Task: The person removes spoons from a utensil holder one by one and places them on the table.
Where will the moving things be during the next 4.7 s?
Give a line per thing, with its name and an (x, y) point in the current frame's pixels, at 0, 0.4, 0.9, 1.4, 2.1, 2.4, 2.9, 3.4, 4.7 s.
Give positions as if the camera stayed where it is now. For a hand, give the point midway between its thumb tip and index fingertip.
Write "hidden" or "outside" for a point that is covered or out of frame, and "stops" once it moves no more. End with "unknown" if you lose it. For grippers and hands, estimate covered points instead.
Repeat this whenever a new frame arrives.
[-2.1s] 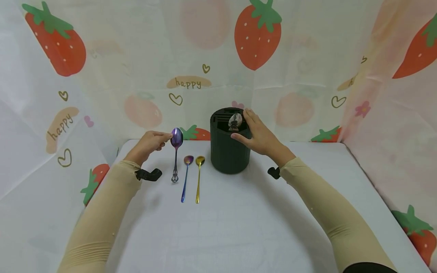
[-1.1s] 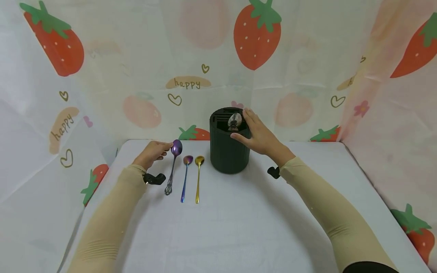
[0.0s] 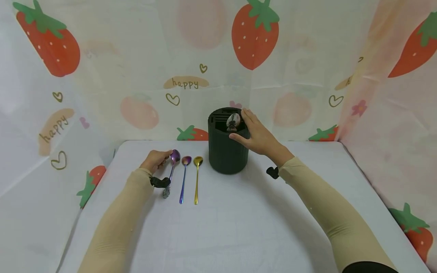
iridescent purple spoon with ornate handle: (171, 171) (172, 177) (172, 178) (170, 179) (162, 196) stops
left hand: (172, 154) (172, 158) (173, 159) (171, 160) (174, 154) (184, 145) (200, 135) (215, 126) (224, 122)

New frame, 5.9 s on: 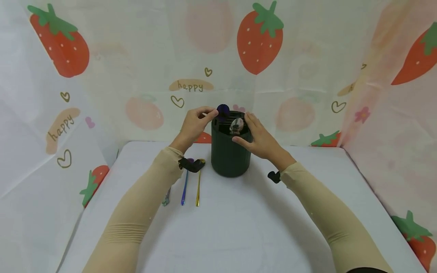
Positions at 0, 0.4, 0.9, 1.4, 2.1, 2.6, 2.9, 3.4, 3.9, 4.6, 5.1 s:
dark purple slim spoon: (224, 116) (221, 116) (218, 114) (211, 105) (201, 102) (192, 121) (188, 131) (183, 138) (172, 152) (160, 164) (160, 169)
left hand: (216, 114) (213, 110) (206, 102) (197, 95) (186, 94) (182, 110) (180, 117) (173, 126) (165, 135) (157, 145) (160, 150)

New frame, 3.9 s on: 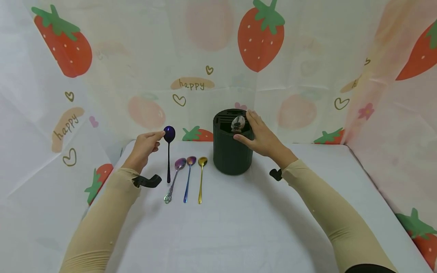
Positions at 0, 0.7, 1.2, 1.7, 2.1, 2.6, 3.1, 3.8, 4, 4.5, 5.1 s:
dark purple slim spoon: (169, 153) (159, 164) (160, 169) (163, 173) (163, 176) (163, 178) (166, 162) stops
left hand: (167, 133) (160, 143) (163, 148) (167, 153) (167, 157) (165, 160) (166, 155) (196, 134) (206, 130) (224, 126) (228, 125)

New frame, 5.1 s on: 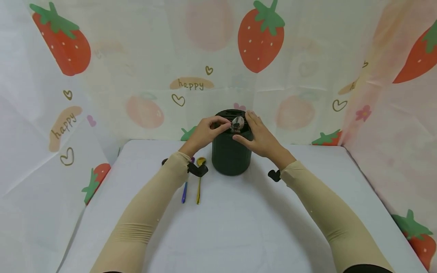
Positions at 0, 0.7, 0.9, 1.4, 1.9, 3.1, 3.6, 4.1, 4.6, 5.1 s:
silver spoon with black handle: (238, 123) (237, 124) (237, 123) (234, 121) (231, 118) (219, 105) (213, 99) (200, 104) (188, 125) (178, 139)
left hand: (227, 126) (228, 128) (228, 128) (225, 125) (223, 117) (211, 100) (202, 92) (193, 94) (184, 112) (176, 124)

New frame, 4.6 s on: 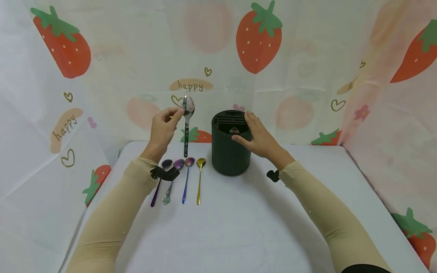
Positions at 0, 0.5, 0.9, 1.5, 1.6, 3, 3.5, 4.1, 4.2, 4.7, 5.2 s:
silver spoon with black handle: (187, 126) (180, 138) (170, 145) (152, 160) (152, 162) (151, 174) (153, 175) (148, 173) stops
left hand: (184, 113) (176, 124) (166, 130) (153, 142) (152, 144) (153, 161) (154, 163) (155, 150) (160, 146) (189, 136) (213, 132)

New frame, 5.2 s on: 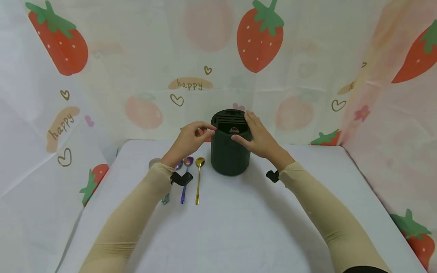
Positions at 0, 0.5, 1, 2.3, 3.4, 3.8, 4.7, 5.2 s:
silver spoon with pink handle: (234, 130) (234, 130) (234, 130) (232, 129) (225, 125) (219, 120) (201, 116) (186, 130)
left hand: (213, 132) (224, 132) (226, 132) (225, 131) (213, 117) (205, 112) (186, 106) (177, 116)

